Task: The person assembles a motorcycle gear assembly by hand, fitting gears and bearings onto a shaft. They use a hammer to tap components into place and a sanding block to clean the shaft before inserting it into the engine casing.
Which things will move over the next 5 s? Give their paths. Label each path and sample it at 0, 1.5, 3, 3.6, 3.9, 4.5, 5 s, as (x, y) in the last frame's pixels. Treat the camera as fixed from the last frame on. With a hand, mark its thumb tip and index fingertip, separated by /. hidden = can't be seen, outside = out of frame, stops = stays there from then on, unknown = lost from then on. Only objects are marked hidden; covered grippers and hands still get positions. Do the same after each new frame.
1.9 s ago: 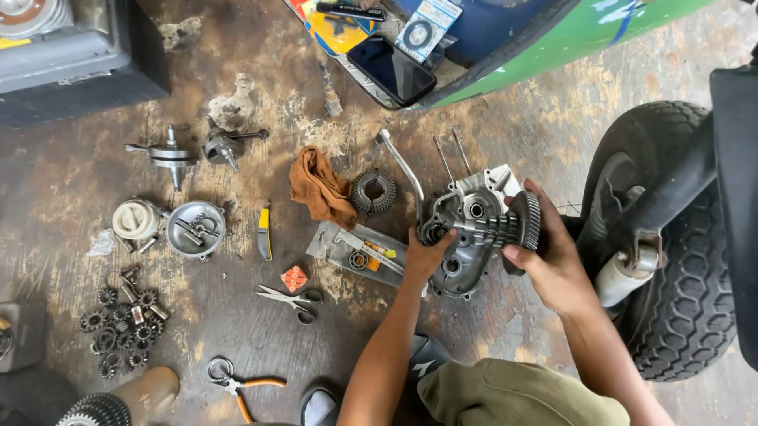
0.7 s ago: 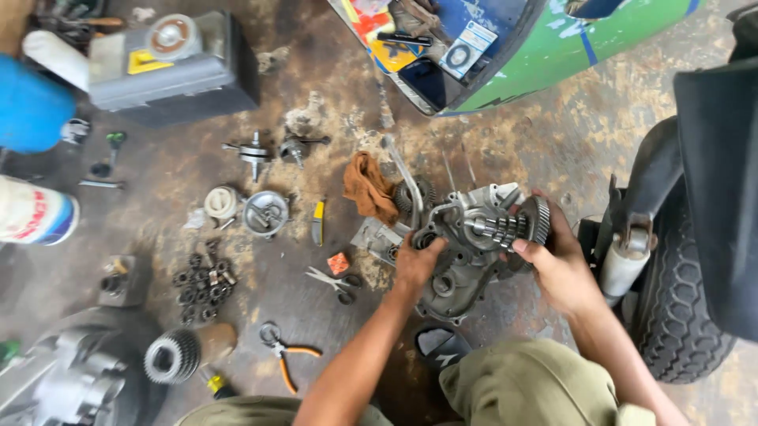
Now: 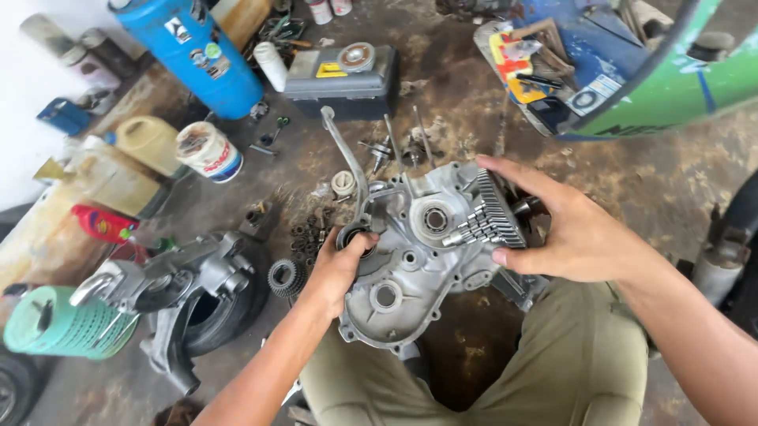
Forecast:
silver engine casing half with kick-start lever: (420, 254) (405, 337) (406, 339) (408, 333) (411, 333) (408, 338) (411, 340)
stepped gear cluster with large gear: (491, 219) (411, 306) (409, 308) (419, 291) (419, 292) (413, 303) (413, 308)
left hand: (369, 239)/(368, 232) (352, 295)/(357, 291) (343, 287)/(365, 282) stops
right hand: (504, 262)/(481, 162) (446, 350)/(369, 289) (451, 348)/(366, 296) (451, 338)/(388, 242) (450, 340)/(383, 249) (449, 345)/(378, 272) (451, 350)/(375, 280)

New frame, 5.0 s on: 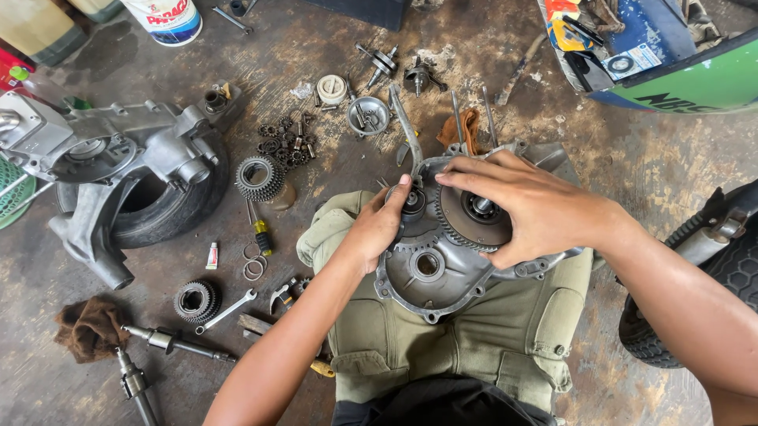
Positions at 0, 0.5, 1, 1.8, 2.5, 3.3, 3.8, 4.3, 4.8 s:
left hand: (405, 180)/(398, 192) (422, 195)/(415, 195) (416, 185)/(416, 199) (420, 191)/(412, 195) (416, 188)/(413, 195) (416, 190)/(411, 196) (418, 195)/(415, 200) (424, 201)/(416, 199) (425, 204)/(414, 202)
right hand: (500, 260)/(442, 177) (485, 266)/(445, 167) (481, 265)/(443, 180) (492, 269)/(433, 185) (495, 263)/(441, 181) (495, 262)/(447, 170) (495, 265)/(449, 173) (491, 270)/(444, 178) (489, 270)/(449, 181)

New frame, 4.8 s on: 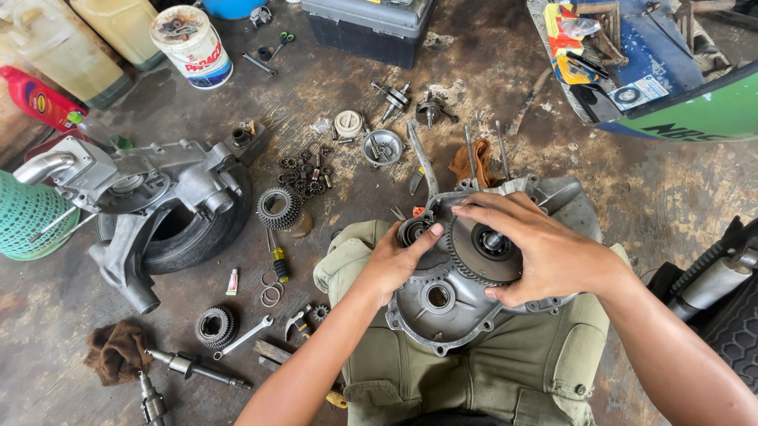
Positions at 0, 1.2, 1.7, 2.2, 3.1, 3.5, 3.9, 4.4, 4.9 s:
silver engine casing half with kick-start lever: (462, 279) (457, 280) (448, 231) (460, 192) (530, 265) (549, 268) (549, 277) stops
stepped gear cluster with large gear: (487, 248) (494, 255) (628, 183) (664, 152) (623, 267) (624, 267) (621, 268) (614, 264) (605, 266)
left hand: (437, 230)/(427, 227) (425, 229)/(426, 231) (401, 200)/(400, 201) (439, 163)/(422, 167) (534, 234)/(509, 229) (560, 235)/(534, 225) (560, 243)/(536, 235) stops
right hand: (501, 296)/(460, 208) (505, 305)/(472, 219) (627, 240)/(665, 114) (661, 184)/(696, 106) (648, 270)/(649, 259) (652, 274)/(637, 259) (647, 273)/(625, 259) (642, 269)/(619, 255) (633, 269)/(609, 256)

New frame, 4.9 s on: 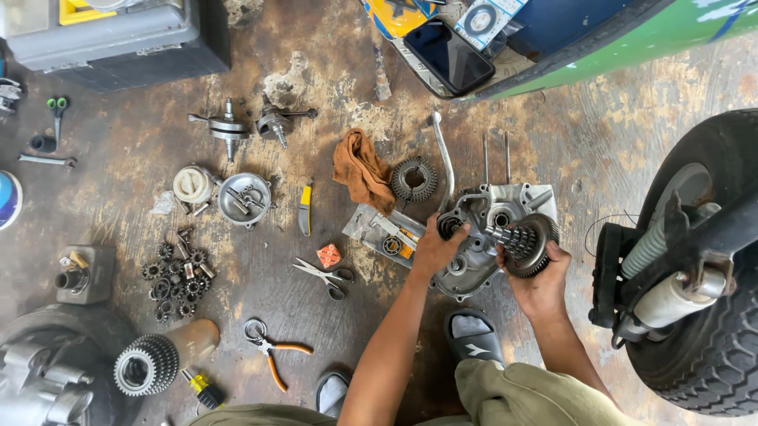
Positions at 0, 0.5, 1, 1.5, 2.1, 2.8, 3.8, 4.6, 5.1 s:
stepped gear cluster with large gear: (526, 244) (497, 249) (443, 265) (427, 288) (437, 303) (393, 308) (381, 311) (366, 313) (369, 312)
left hand: (470, 223)/(441, 214) (452, 230)/(469, 231) (415, 265)/(418, 269) (407, 320)/(400, 298) (410, 334)/(405, 318) (357, 325)/(360, 314) (375, 319)/(363, 320) stops
right hand: (556, 242)/(528, 223) (516, 246)/(517, 218) (458, 264)/(464, 222) (431, 298)/(431, 240) (452, 290)/(437, 271) (402, 319)/(393, 273) (386, 297)/(377, 295) (382, 310)/(385, 294) (386, 309)/(385, 294)

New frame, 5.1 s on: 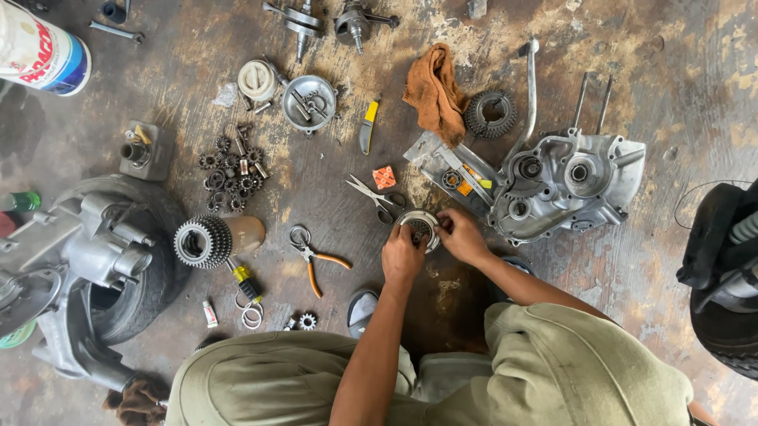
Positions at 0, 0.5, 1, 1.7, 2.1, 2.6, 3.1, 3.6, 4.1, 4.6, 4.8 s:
stepped gear cluster with large gear: (418, 231) (417, 230) (417, 234) (427, 233) (424, 222) (423, 216) (423, 214) (416, 210) (409, 218) (419, 227) (421, 226)
left hand: (426, 240)/(412, 235) (425, 238)/(410, 233) (410, 238)/(401, 235) (406, 223)/(412, 231) (360, 203)/(406, 200) (349, 199)/(407, 191) (394, 197)/(409, 197) (386, 199)/(398, 199) (385, 197)/(378, 206) (419, 225)/(408, 222) (425, 236)/(416, 223)
right hand: (434, 233)/(436, 218) (429, 245)/(424, 220) (428, 239)/(437, 234) (435, 243)/(447, 232) (439, 229)/(449, 219) (436, 224)/(448, 217) (443, 209)/(444, 206) (431, 219)/(437, 182) (468, 166)/(467, 148) (438, 245)/(433, 221) (435, 246)/(434, 219)

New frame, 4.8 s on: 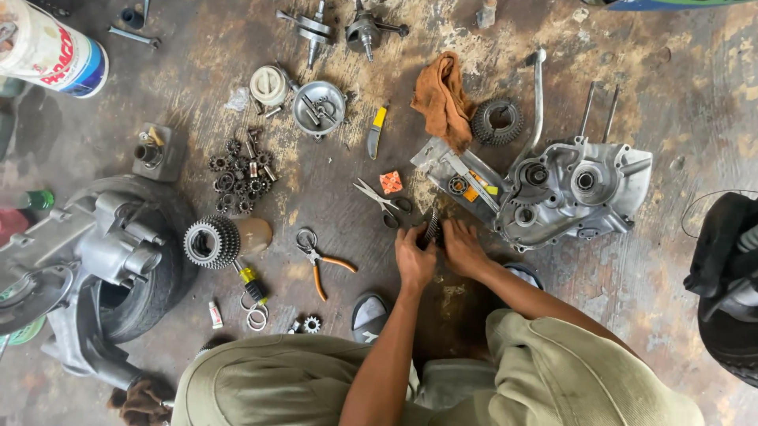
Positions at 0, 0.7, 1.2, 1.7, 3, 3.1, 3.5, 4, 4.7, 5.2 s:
stepped gear cluster with large gear: (431, 231) (429, 233) (427, 257) (427, 257) hidden hidden hidden hidden hidden hidden
thin steel shaft: hidden (449, 244) (435, 209) (414, 156) outside outside outside outside outside (162, 41)
left hand: (435, 241)/(426, 228) (446, 252)/(424, 234) (406, 215)/(411, 222) (336, 186)/(370, 190) outside/(21, 105) outside outside outside outside (62, 27)/(75, 29)
right hand: (443, 252)/(444, 224) (454, 251)/(450, 205) (446, 225)/(440, 202) (385, 159)/(402, 168) outside outside outside outside outside (167, 34)/(160, 37)

